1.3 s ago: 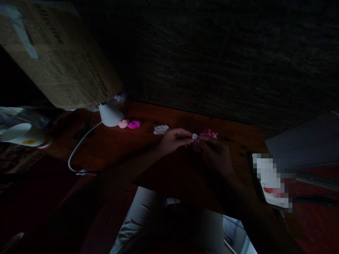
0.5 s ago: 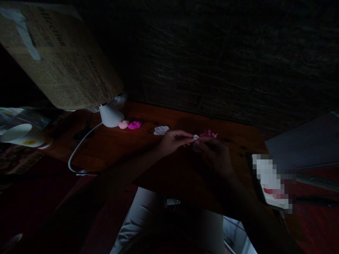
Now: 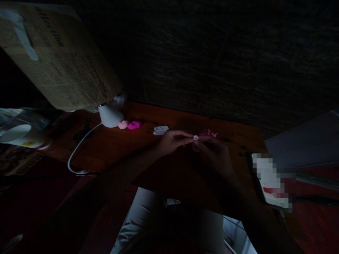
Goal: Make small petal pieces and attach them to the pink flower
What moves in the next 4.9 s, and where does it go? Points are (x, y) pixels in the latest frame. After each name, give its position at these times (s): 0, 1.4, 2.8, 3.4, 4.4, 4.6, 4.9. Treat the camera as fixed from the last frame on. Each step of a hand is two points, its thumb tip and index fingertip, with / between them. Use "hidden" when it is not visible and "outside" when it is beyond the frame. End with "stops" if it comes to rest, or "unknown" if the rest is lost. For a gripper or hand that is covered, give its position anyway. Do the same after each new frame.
small white clay petal: (196, 138) (192, 131) (191, 130) (193, 133) (196, 138) stops
left hand: (194, 142)/(194, 138) (190, 135)/(190, 127) (189, 134)/(188, 125) (191, 136)/(189, 126) (193, 141)/(195, 131) (194, 142)/(195, 130) (194, 141)/(195, 136)
right hand: (195, 143)/(195, 140) (185, 153)/(188, 131) (184, 155)/(189, 131) (192, 146)/(191, 137) (194, 142)/(193, 139) (195, 142)/(194, 139) (197, 139)/(195, 137)

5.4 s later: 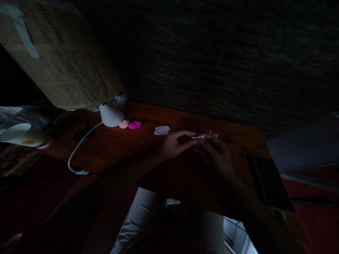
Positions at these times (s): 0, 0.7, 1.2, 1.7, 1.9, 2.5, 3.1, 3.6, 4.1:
left hand: (196, 142)/(197, 137) (198, 141)/(197, 140) (198, 141)/(197, 140) (198, 141)/(198, 145) (198, 141)/(199, 144) (198, 140)/(200, 142) (197, 140)/(198, 145) (194, 134)/(195, 140) (196, 138)/(195, 143)
right hand: (200, 140)/(198, 138) (199, 140)/(198, 139) (197, 142)/(197, 137) (198, 143)/(200, 132) (198, 144)/(199, 132) (198, 144)/(199, 132) (197, 145)/(198, 133) (249, 158)/(256, 146) (238, 156)/(237, 144)

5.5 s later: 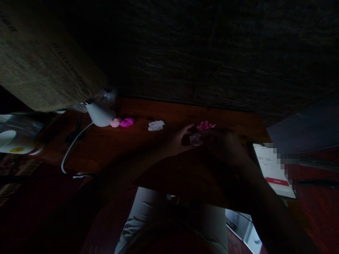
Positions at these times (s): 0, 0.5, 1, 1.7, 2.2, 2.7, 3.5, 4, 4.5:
white clay lump: (156, 125) (156, 125) (156, 125) (156, 125) (156, 125) (160, 124) (174, 151) (177, 144) (180, 140)
thin dark sculpting tool: (204, 135) (202, 137) (203, 137) (204, 137) (211, 132) hidden hidden hidden hidden
left hand: (196, 147)/(195, 124) (197, 148)/(195, 124) (196, 149)/(195, 125) (196, 149)/(195, 126) (193, 151)/(194, 126) (164, 128)/(163, 123) (181, 151)/(182, 145) (178, 156)/(178, 150) (182, 147)/(184, 144)
right hand: (205, 139)/(198, 136) (204, 139)/(196, 137) (204, 138)/(195, 137) (204, 139)/(197, 136) (209, 130)/(205, 128) unknown

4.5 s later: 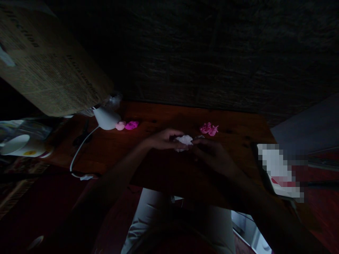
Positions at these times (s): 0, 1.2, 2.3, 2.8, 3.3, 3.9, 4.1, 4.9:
white clay lump: (184, 142) (172, 131) hidden hidden hidden hidden hidden (169, 132)
left hand: (186, 149)/(188, 145) (174, 136)/(177, 135) (192, 144)/(192, 139) (191, 139)/(193, 137) (191, 139)/(192, 141) (192, 144)/(194, 140) (192, 144)/(196, 140) (192, 142)/(197, 137)
right hand: (189, 148)/(187, 148) (192, 146)/(188, 143) (195, 140)/(191, 137) (194, 141)/(192, 136) (192, 142)/(189, 143) (194, 142)/(190, 147) (193, 143)/(190, 147) (194, 138)/(196, 148)

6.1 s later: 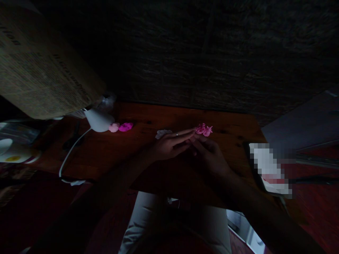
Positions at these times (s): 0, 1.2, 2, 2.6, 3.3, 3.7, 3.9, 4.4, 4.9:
tiny white clay piece: (189, 141) (188, 141) (189, 140) hidden hidden (199, 135) (199, 135) (194, 134) (188, 128)
left hand: (187, 147)/(199, 133) (190, 146)/(194, 138) (189, 143)/(192, 140) (188, 144)/(199, 136) (192, 134)/(195, 129) (201, 142)/(200, 131) (200, 141)/(200, 131) (198, 138)/(200, 130) (191, 129)/(194, 124)
right hand: (190, 139)/(185, 141) (189, 139)/(188, 148) (193, 140)/(190, 141) (193, 144)/(192, 140) (201, 142)/(197, 135) (196, 141)/(202, 127) (193, 141)/(200, 125) (193, 142)/(200, 124) (202, 132)/(202, 128)

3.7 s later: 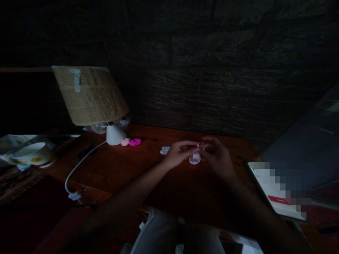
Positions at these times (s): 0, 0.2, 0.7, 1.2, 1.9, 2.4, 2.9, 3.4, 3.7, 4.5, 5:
tiny white clay piece: (198, 145) (198, 146) (194, 145) (190, 140) (188, 139) (192, 145) (192, 152) (194, 151) (194, 150) hidden hidden
left hand: (200, 150)/(200, 144) (199, 149)/(199, 145) (198, 145)/(200, 143) (192, 140)/(194, 138) (190, 138)/(190, 139) (195, 142)/(195, 146) (195, 146)/(197, 154) (197, 147)/(197, 154) (196, 143)/(197, 154) (197, 149)/(198, 152) (196, 146)/(198, 152)
right hand: (196, 148)/(201, 140) (193, 149)/(199, 139) (193, 149)/(199, 138) (201, 142)/(201, 141) (201, 144)/(199, 145) (198, 145)/(197, 146) (195, 151)/(191, 149) (196, 149)/(193, 150) (196, 149)/(193, 150) (196, 148)/(194, 147) (197, 147)/(194, 148)

